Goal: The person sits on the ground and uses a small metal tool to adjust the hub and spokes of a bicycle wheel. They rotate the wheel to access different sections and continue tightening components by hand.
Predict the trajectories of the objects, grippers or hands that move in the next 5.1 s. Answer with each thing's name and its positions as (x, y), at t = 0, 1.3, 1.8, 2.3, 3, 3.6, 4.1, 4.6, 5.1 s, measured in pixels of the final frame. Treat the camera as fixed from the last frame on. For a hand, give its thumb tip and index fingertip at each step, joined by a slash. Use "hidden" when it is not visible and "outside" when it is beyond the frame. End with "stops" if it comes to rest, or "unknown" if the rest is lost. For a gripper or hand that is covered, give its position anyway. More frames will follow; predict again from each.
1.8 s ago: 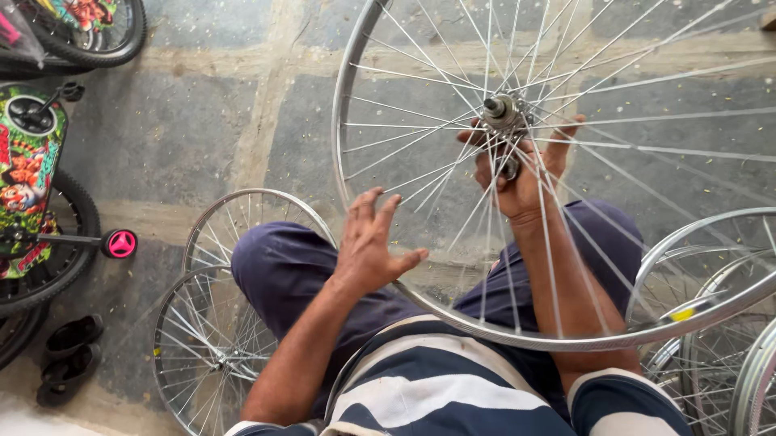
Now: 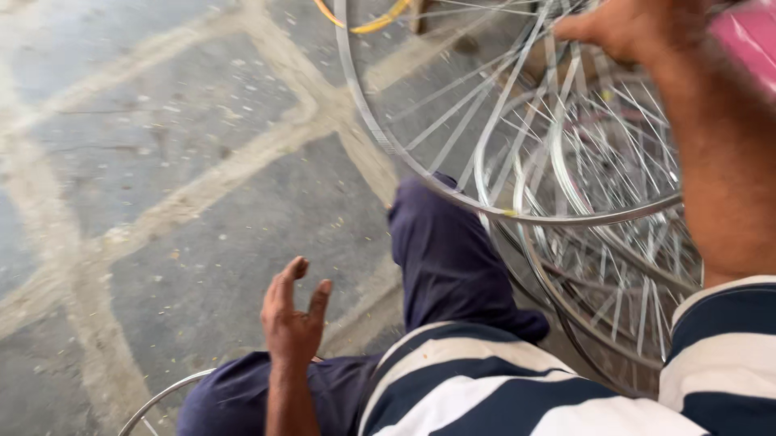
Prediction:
silver spoked bicycle wheel: (555, 30) (481, 160) stops
left hand: (328, 282)/(301, 260) (337, 291)/(319, 271) (201, 359)/(182, 356) (257, 320)/(249, 324) outside outside outside outside outside
right hand: (566, 29)/(621, 12) (629, 210)/(656, 193) (666, 233)/(693, 230) (698, 239)/(720, 250) (426, 196)/(436, 188) (322, 275)/(333, 266) (348, 229)/(349, 209) (347, 270)/(342, 244) (341, 263)/(337, 238)

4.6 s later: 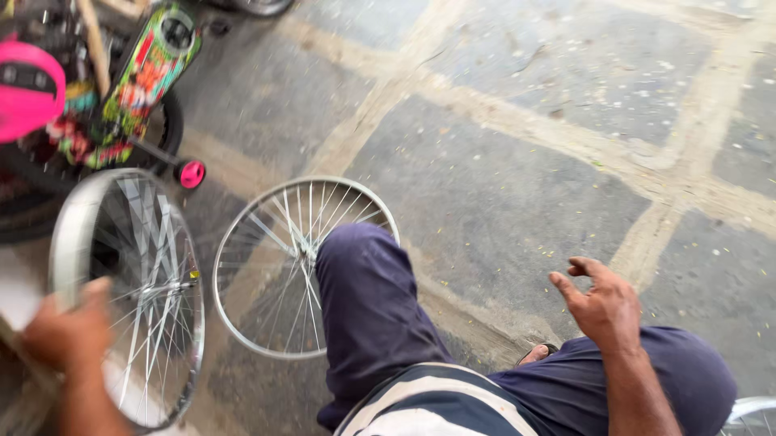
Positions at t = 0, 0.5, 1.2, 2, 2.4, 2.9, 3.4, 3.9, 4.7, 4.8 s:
silver spoked bicycle wheel: (145, 294) (296, 73) (528, 244) (530, 236) (527, 242) (521, 251) (513, 271) (505, 265) (515, 267) (515, 266)
small round metal spoke wrench: hidden hidden (667, 224) hidden hidden hidden (567, 241) (544, 235) (511, 249) (500, 244)
left hand: (103, 285)/(77, 303) (250, 111)/(220, 120) (511, 229)/(481, 231) (524, 264)/(518, 221) (527, 256)/(536, 218) (526, 268)/(531, 254) (512, 255)/(521, 255) (477, 210)/(468, 221) (500, 176)/(488, 174) (500, 179)/(483, 177)
right hand: (553, 276)/(573, 260) (557, 267)/(575, 252) (646, 227)/(655, 212) (599, 208)/(599, 207) (651, 216)/(616, 222) (613, 219)/(573, 238) (564, 236)/(575, 226) (538, 224)/(537, 227) (499, 250)/(511, 249) (505, 253)/(503, 247)

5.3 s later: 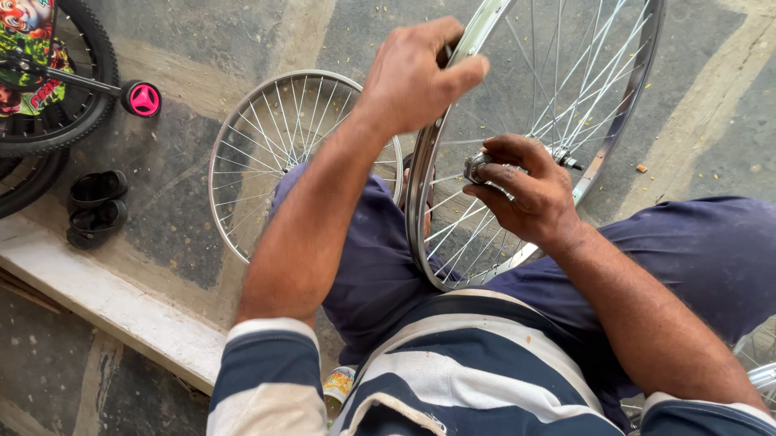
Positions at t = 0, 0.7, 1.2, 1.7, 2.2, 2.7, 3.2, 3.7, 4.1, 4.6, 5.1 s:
silver spoked bicycle wheel: (546, 148) (550, 143) (546, 143) (540, 146) (550, 139) (578, 135) (575, 137) (569, 138) (566, 139) (572, 140) (574, 141)
small round metal spoke wrench: (478, 167) (478, 173) (474, 174) (463, 179) (455, 188) (462, 181) (458, 179) (463, 172) (471, 176) (454, 177) (447, 183)
left hand: (476, 60)/(450, 67) (494, 60)/(454, 68) (486, 57)/(453, 73) (492, 57)/(477, 38) (523, 58)/(489, 53) (512, 48)/(481, 58) (507, 52)/(473, 68) (498, 54)/(471, 67) (497, 53)/(468, 59) (499, 56)/(463, 67) (498, 55)/(463, 73)
right hand: (465, 188)/(478, 167) (463, 192)/(482, 173) (459, 196)/(478, 175) (449, 200)/(465, 180) (450, 200)/(459, 188) (463, 197)/(469, 180) (467, 193)/(455, 180) (455, 190)/(466, 172) (455, 193)/(475, 176) (457, 191)/(456, 174) (447, 193)/(454, 158)

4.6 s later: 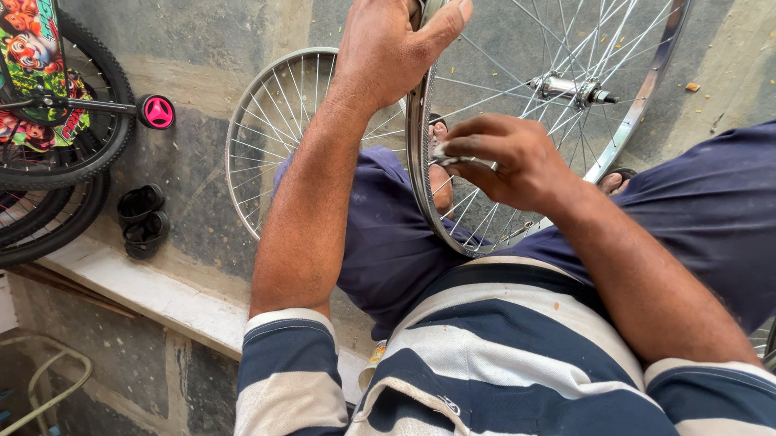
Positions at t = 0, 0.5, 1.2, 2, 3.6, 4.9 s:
right hand: (448, 168)/(443, 150) (442, 171)/(442, 133) (444, 173)/(440, 137) (429, 190)/(419, 139) (442, 190)/(439, 163) (435, 193)/(428, 156)

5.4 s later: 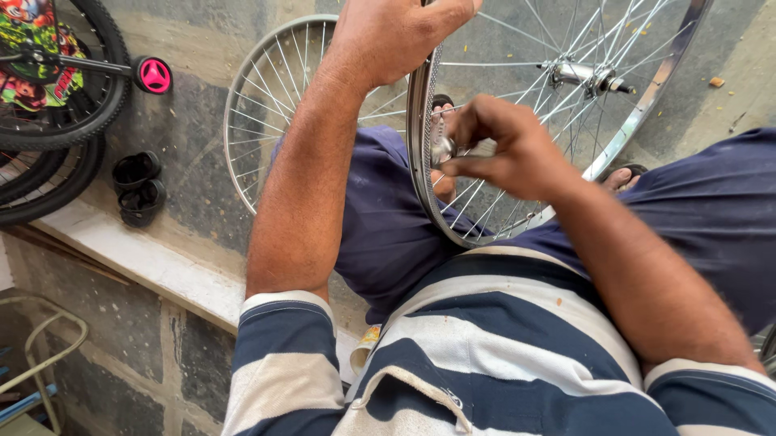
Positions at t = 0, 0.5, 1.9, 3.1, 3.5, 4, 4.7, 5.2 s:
silver spoked bicycle wheel: (582, 75) hidden (586, 75) (572, 81) stops
small round metal spoke wrench: (443, 150) (456, 167) (444, 148) (438, 150) (435, 150) (433, 141) (431, 151) (434, 154)
right hand: (443, 173)/(446, 150) (461, 175)/(459, 160) (437, 166)/(439, 148) (435, 168)/(433, 131) (429, 172)/(428, 136) (442, 158)/(439, 138) (431, 165)/(429, 154) (434, 169)/(441, 132)

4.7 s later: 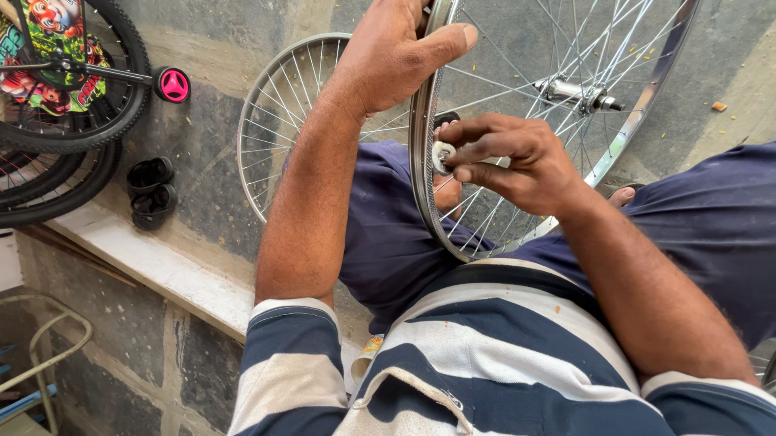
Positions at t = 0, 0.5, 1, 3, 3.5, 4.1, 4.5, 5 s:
silver spoked bicycle wheel: (576, 93) (576, 95) (575, 96) (575, 72) (569, 83) (562, 90) stops
left hand: (469, 34)/(439, 48) (466, 36)/(433, 58) (468, 33)/(436, 54) (437, 14)/(440, 38) (432, 3)/(438, 36) outside/(444, 23) outside/(446, 23) outside/(451, 22)
right hand: (442, 170)/(440, 159) (444, 175)/(453, 139) (432, 186)/(430, 153) (437, 181)/(431, 139) (433, 190)/(440, 167) (438, 189)/(431, 162) (434, 196)/(428, 151) (429, 189)/(450, 163)

